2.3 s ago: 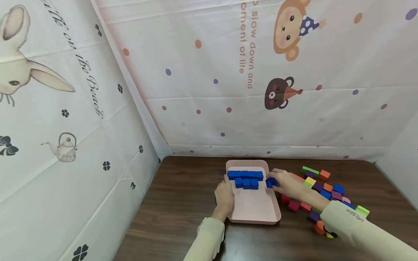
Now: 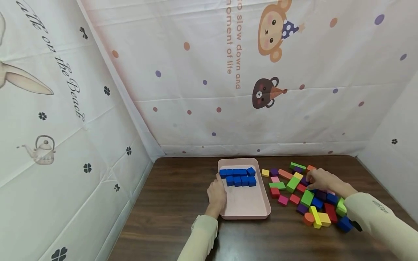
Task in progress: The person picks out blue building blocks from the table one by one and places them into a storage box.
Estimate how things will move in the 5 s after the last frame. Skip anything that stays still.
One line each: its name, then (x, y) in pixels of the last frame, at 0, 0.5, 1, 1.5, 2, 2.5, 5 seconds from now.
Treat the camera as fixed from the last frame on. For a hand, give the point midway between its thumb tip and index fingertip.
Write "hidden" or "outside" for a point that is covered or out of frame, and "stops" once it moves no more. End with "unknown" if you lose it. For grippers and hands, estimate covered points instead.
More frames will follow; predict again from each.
blue cube block: (313, 188) (311, 184) (302, 170) (270, 166) (245, 173) (240, 188) (239, 190)
right hand: (312, 187) (312, 187) (303, 174) (271, 169) (243, 176) (240, 192) unknown

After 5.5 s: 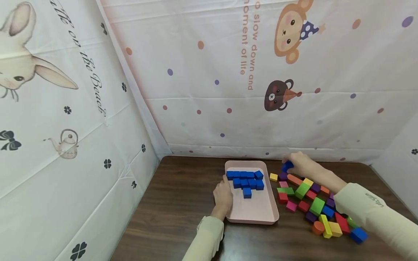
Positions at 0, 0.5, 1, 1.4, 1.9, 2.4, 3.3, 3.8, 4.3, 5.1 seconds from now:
blue cube block: (287, 167) (265, 171) (254, 183) (255, 191) stops
blue cube block: (328, 212) (328, 212) (328, 212) (328, 212) (328, 212) (328, 212) (327, 209) (320, 202) (285, 193) (266, 191)
right hand: (288, 169) (265, 175) (255, 186) (256, 194) (260, 190) (308, 189) (329, 215) (321, 206) (286, 198) (267, 195)

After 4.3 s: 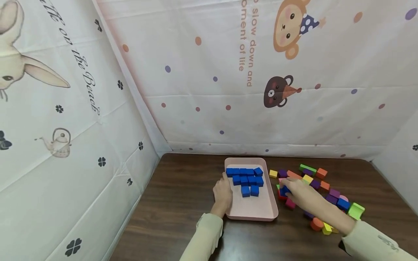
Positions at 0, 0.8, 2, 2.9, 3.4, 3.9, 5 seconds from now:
blue cube block: (285, 191) (265, 189) (260, 191) stops
blue cube block: (344, 204) (344, 204) (344, 204) (344, 204) (341, 204) hidden (255, 199)
right hand: (286, 196) (266, 193) (259, 193) (342, 195) (345, 206) unknown

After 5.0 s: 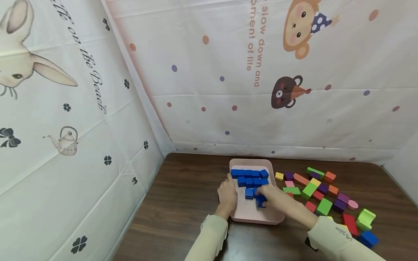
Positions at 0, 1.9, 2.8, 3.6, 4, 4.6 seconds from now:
blue cube block: (368, 239) hidden (284, 197) (268, 205) stops

